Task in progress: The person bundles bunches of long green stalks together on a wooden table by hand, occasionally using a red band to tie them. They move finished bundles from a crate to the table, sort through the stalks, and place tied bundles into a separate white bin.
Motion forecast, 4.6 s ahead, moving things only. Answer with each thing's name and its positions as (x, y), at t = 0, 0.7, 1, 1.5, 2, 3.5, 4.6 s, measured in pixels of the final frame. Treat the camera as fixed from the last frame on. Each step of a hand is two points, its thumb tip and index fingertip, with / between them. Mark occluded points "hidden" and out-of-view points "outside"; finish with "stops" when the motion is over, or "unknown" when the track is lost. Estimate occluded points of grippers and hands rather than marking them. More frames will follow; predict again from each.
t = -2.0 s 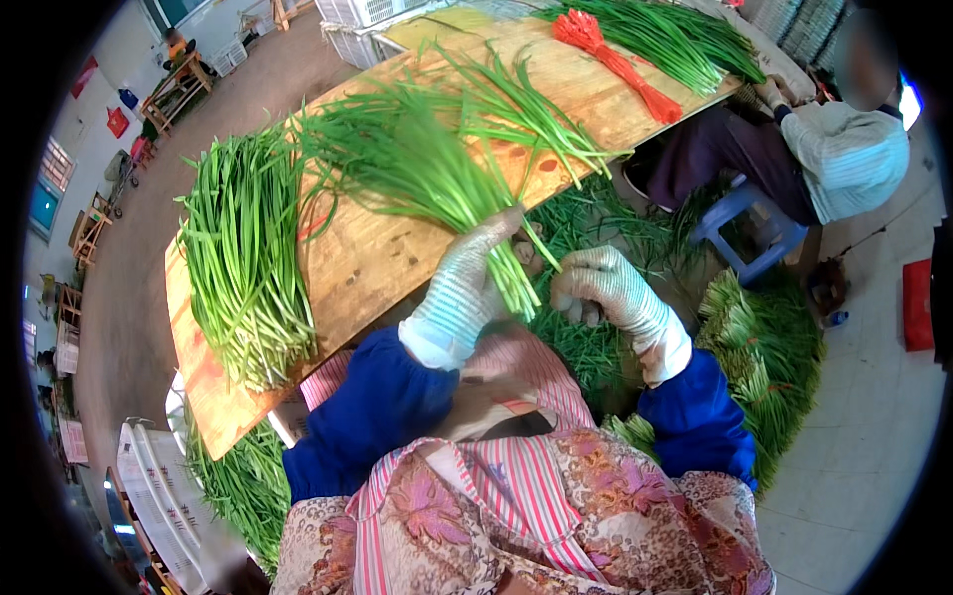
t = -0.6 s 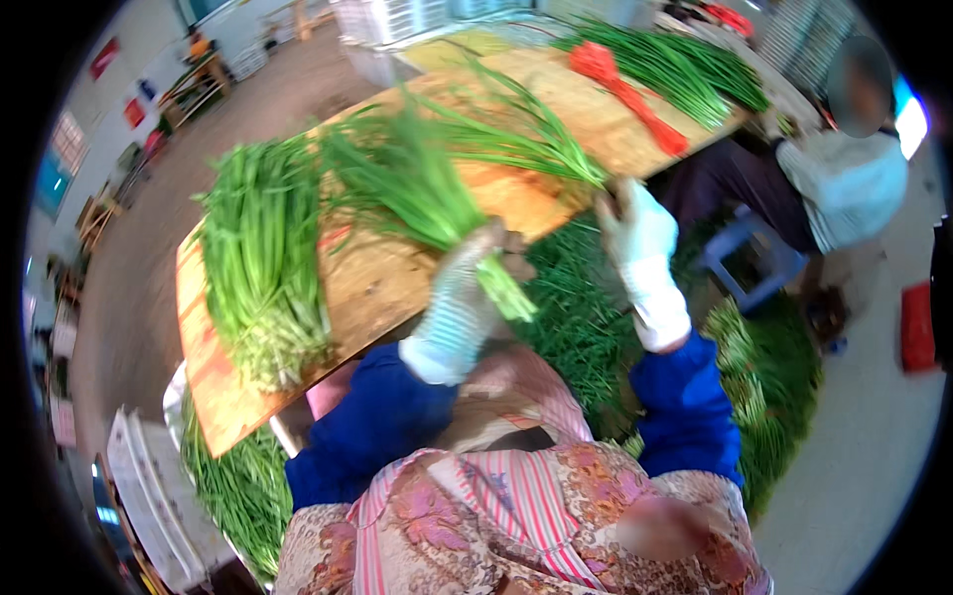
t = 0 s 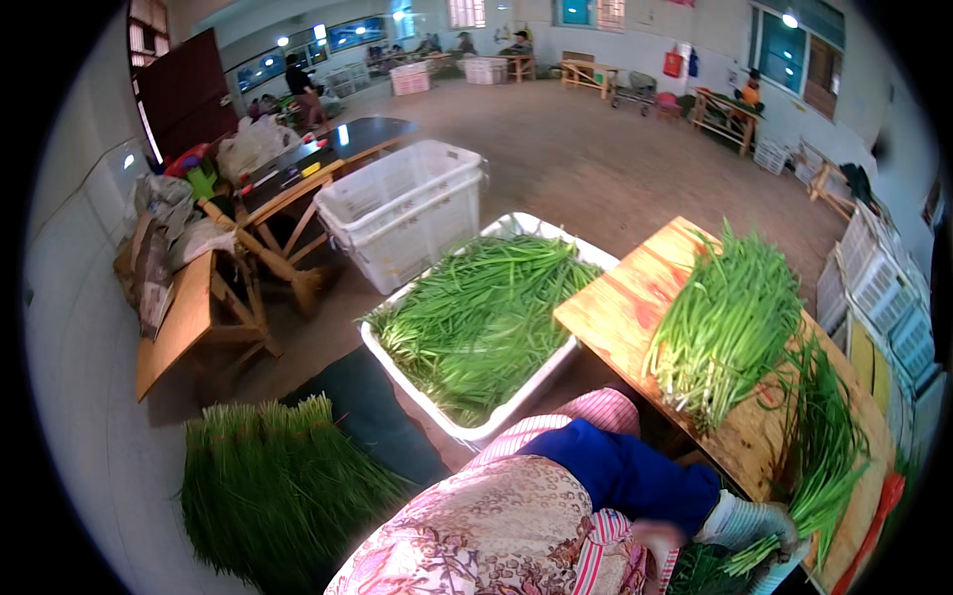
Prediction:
handful of green stalks: (823, 454) (823, 432) (823, 440) (820, 444) (822, 452) (814, 462) (812, 485)
few loose green stalks: (844, 494) (839, 507) (833, 519) (838, 512) (852, 511) (796, 564) hidden
left hand: (787, 547)/(786, 552) (811, 475)/(819, 479) (802, 488)/(810, 490) (797, 503)/(800, 503) (798, 513)/(803, 513) (779, 515)/(788, 517) (789, 542)/(794, 542)
right hand: (781, 533)/(801, 514) (824, 567)/(834, 562) (817, 568)/(818, 574) (818, 568)/(823, 567) (752, 567)/(763, 556) (742, 592)/(754, 589) outside/(782, 583)

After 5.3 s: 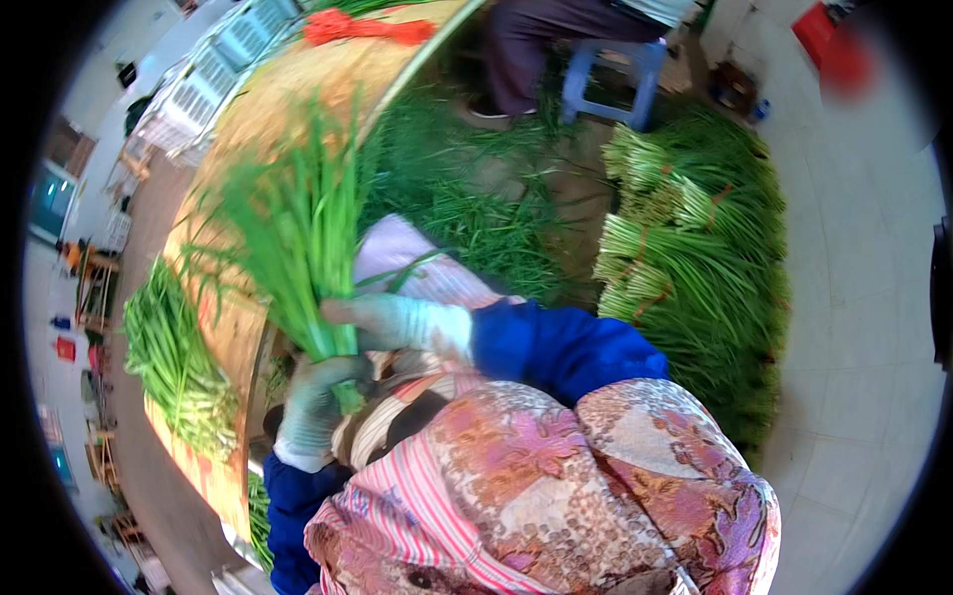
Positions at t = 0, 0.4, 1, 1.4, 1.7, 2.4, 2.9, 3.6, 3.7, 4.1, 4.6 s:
handful of green stalks: (305, 245) (306, 226) (136, 233) (136, 217) (135, 337) hidden hidden hidden hidden hidden hidden
large pile of green stalks: (179, 357) (179, 357) (179, 357) (179, 357) (179, 357) (177, 373) (180, 371) (201, 352) (206, 357) (194, 361) (192, 352)
red tie band: (167, 449) (167, 449) (167, 449) (167, 449) (167, 449) (167, 449) (167, 449) (167, 449) (167, 449) (167, 449) (176, 428)
left hand: (357, 356)/(364, 344) (403, 385)/(406, 363) (178, 390)/(171, 385) (165, 358)/(171, 360) (193, 397)/(202, 400) (212, 383)/(190, 350) (217, 382)/(209, 359) (186, 444)/(180, 430) (193, 453)/(188, 439) (200, 429)/(196, 416) (199, 425)/(191, 425)
right hand: (346, 290)/(324, 320) (322, 252)/(286, 241) (86, 204)/(93, 233) (92, 184)/(94, 218) (82, 313)/(95, 318) (133, 325)/(147, 332) (132, 410)/(136, 423) (193, 412)/(194, 400) (194, 411)/(194, 402) (194, 410)/(196, 398) (195, 397)/(195, 390)

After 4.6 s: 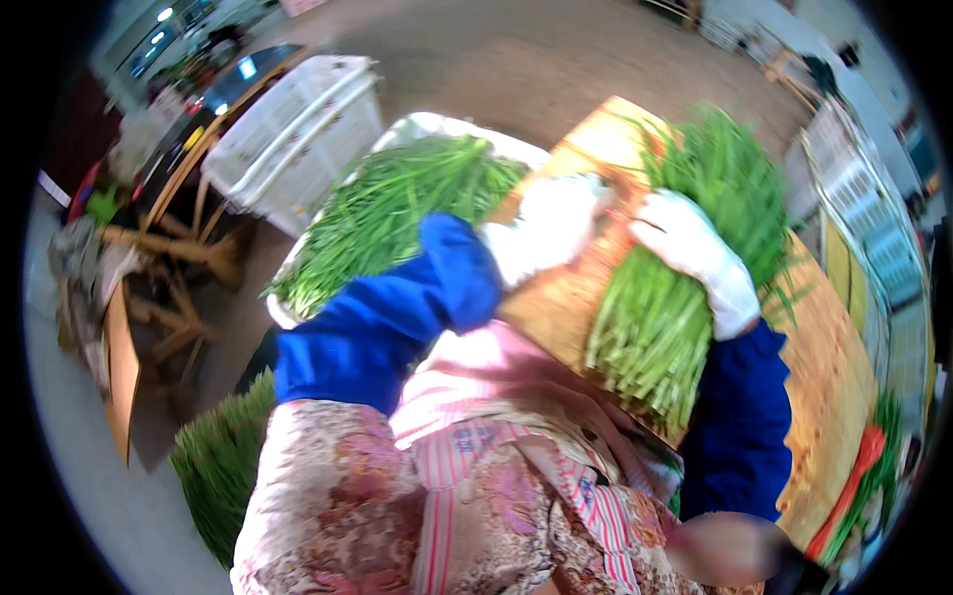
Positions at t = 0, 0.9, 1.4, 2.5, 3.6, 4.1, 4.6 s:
red tie band: (619, 208) (636, 213) (599, 201) (753, 344) (633, 218) (743, 353) (756, 343)
left hand: (600, 222)/(602, 205) (645, 229)/(648, 222) (617, 223)/(626, 211) (617, 220)/(617, 215) (628, 220)/(632, 209) (611, 219)/(622, 205) (609, 228)/(619, 222)
right hand: (640, 237)/(645, 234) (664, 214)/(655, 204) (785, 185)/(768, 164) (756, 337)/(750, 331) (635, 226)/(642, 223) (754, 361)/(760, 355) (750, 342)/(748, 332)

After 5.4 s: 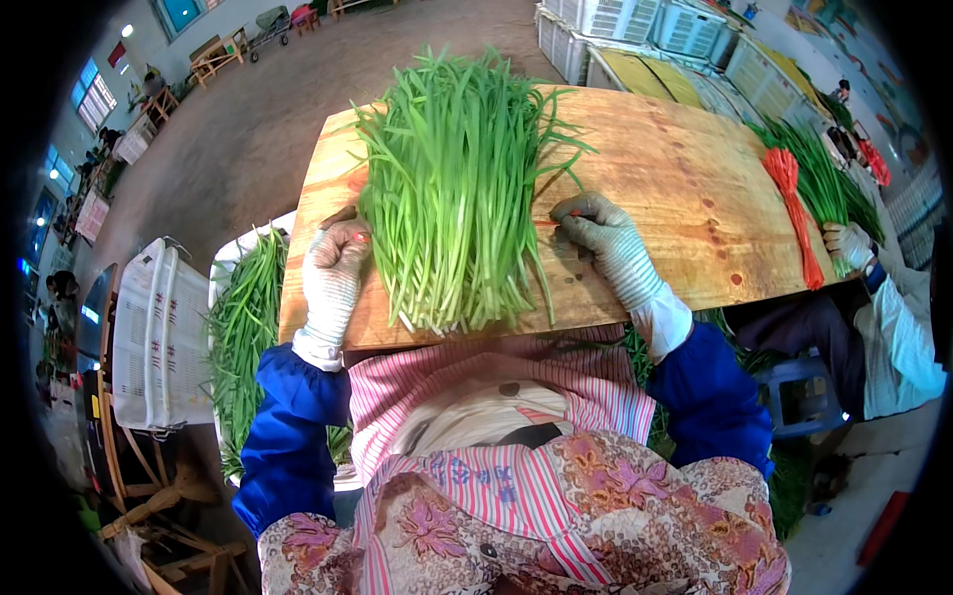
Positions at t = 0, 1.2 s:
red tie band: (572, 216) (426, 192)
left hand: (361, 242)/(365, 231) (431, 194)/(441, 178)
right hand: (564, 213)/(557, 212) (464, 189)/(458, 186)

